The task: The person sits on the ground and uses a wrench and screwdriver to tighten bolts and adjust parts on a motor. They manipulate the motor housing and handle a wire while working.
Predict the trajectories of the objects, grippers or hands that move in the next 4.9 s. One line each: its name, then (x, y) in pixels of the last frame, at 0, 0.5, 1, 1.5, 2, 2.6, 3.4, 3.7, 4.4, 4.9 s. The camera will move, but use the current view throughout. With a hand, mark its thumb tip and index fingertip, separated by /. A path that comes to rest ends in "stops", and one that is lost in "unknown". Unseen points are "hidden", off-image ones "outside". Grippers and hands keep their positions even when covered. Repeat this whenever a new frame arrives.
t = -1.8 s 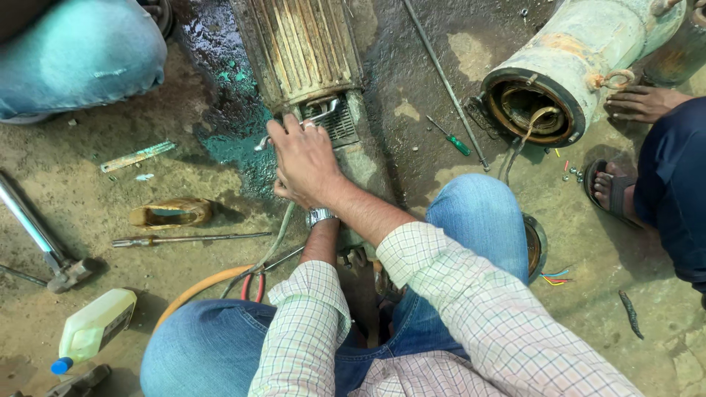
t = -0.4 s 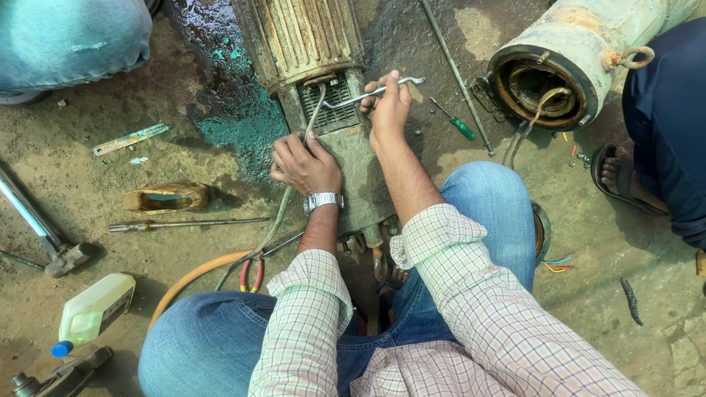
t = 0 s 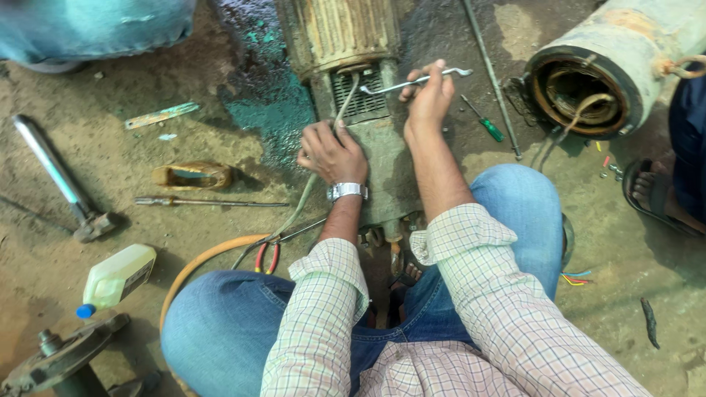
silver ring spanner: (415, 82) (425, 78) (425, 74) (333, 99) (322, 93) (425, 71) (341, 84) (334, 84) (404, 73) (427, 76)
left hand: (337, 122)/(333, 124) (339, 124)/(335, 125) (338, 123)/(336, 125) (354, 125)/(327, 124) (349, 126)/(329, 123) (338, 124)/(333, 124) (356, 122)/(334, 121) (351, 127)/(332, 124) (338, 126)/(331, 126) (339, 124)/(335, 124)
right hand: (443, 57)/(428, 67) (458, 62)/(442, 69) (456, 59)/(437, 69) (315, 123)/(321, 106) (317, 90)/(322, 90) (460, 51)/(443, 60) (329, 92)/(328, 88) (334, 86)/(337, 83) (400, 56)/(387, 70) (446, 54)/(430, 66)

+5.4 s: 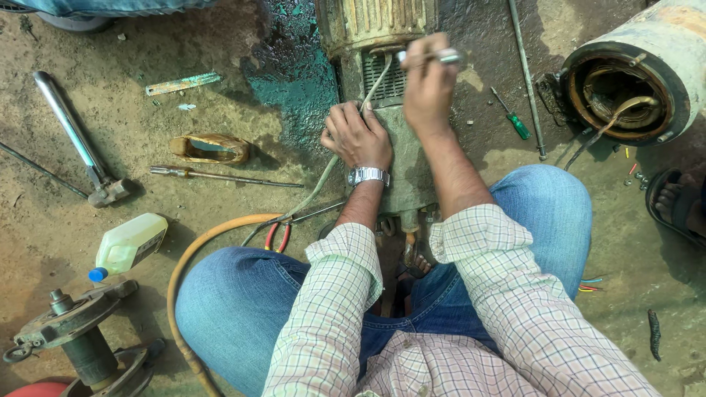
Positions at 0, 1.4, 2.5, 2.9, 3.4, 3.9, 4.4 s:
silver ring spanner: (430, 56) (412, 48) (404, 47) (487, 31) (490, 53) (422, 70) (524, 110)
left hand: (366, 105)/(358, 107) (364, 109)/(356, 111) (362, 109)/(354, 111) (365, 105)/(360, 107) (377, 75)/(361, 62) (372, 70)/(359, 44) (375, 69)/(357, 51)
right hand: (411, 50)/(406, 59) (397, 54)/(403, 64) (391, 60)/(399, 68) (459, 36)/(461, 43) (472, 64)/(470, 60) (403, 62)/(408, 44) (521, 118)/(522, 117)

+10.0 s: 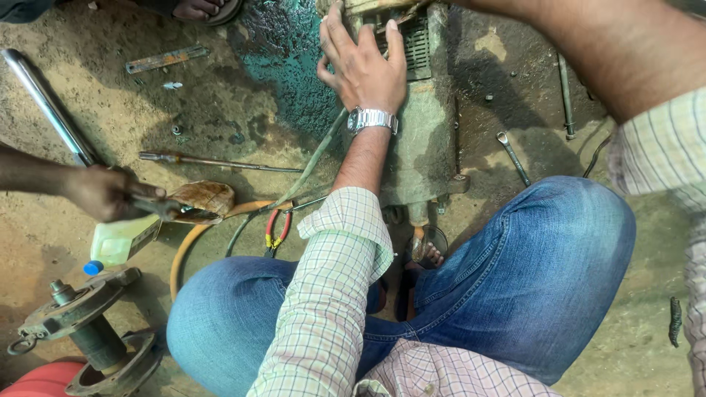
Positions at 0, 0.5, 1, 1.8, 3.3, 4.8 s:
green-handled screwdriver: hidden hidden (500, 14) hidden (427, 7) (419, 19)
grey flat power cable: (314, 158) (314, 158) (314, 158) (309, 166) (391, 47) (349, 131)
small rusty cable gland plate: (399, 20) (399, 20) (399, 20) hidden (397, 13) (387, 34)
left hand: (386, 28)/(370, 32) (378, 29)/(366, 32) (391, 22)/(372, 21) (374, 6)/(365, 20) (376, 8)/(375, 20) (362, 150)/(358, 163)

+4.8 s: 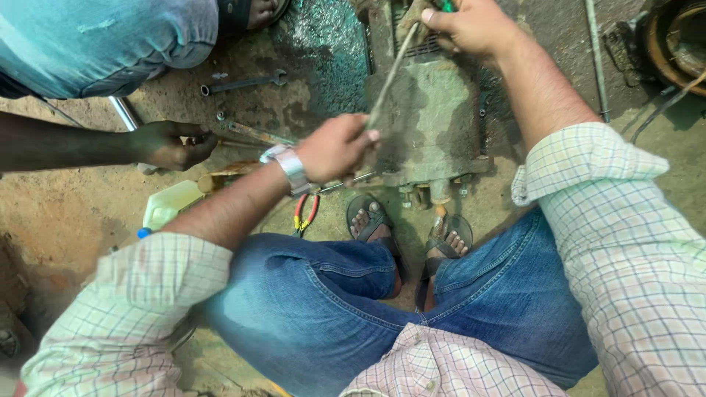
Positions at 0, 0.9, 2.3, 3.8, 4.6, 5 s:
green-handled screwdriver: (446, 7) (447, 218) (470, 274) (419, 260) outside outside
grey flat power cable: (375, 112) (375, 392) outside outside outside outside
small rusty cable gland plate: (415, 22) (422, 222) (413, 266) (382, 251) outside outside
left hand: (386, 128)/(382, 143) outside unknown
right hand: (417, 15)/(414, 17) (424, 197)/(419, 195) (435, 219)/(402, 219) (398, 318)/(356, 260) outside outside

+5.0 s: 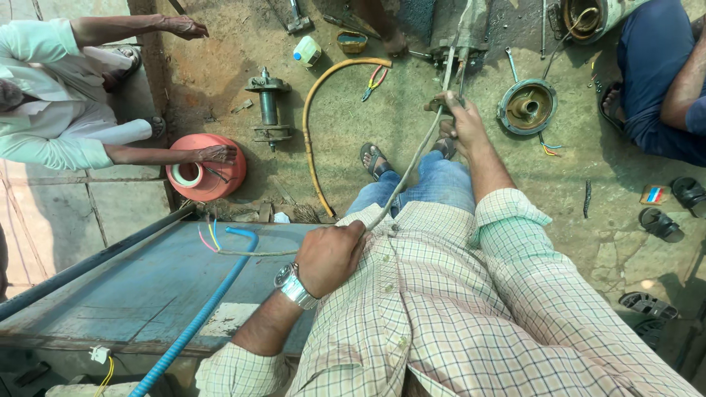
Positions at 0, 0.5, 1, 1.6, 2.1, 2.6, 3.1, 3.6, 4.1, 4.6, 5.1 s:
green-handled screwdriver: (460, 93) (472, 118) (368, 219) (369, 183) (507, 99) (431, 169) (481, 151) (330, 187) (343, 192) (482, 159) (474, 166)
grey flat power cable: (413, 165) (425, 177) (379, 169) (362, 200) (399, 151) (389, 191) (439, 150) (316, 183) (335, 225) (359, 206) (360, 182)
small rusty cable gland plate: (439, 103) (448, 125) (347, 208) (314, 240) (261, 247) (279, 241) (199, 237) (274, 229) (281, 212) (267, 232) (312, 187)
left hand: (368, 239)/(357, 238) (384, 223)/(372, 222) (364, 226)/(338, 188) (335, 249)/(315, 232) (276, 261)/(261, 239) (290, 243)/(283, 232) (212, 231)/(210, 230) (293, 216)/(289, 216) (295, 201)/(293, 212) (278, 223)/(274, 226) (323, 181)/(323, 176)
right hand: (448, 97)/(438, 98) (452, 118)/(441, 120) (352, 232)/(342, 202) (371, 207)/(379, 187) (486, 117)/(493, 112) (430, 192)/(436, 171) (458, 175)/(471, 161) (331, 201)/(338, 195) (351, 201)/(346, 192) (477, 171)/(476, 169) (470, 180)/(470, 175)

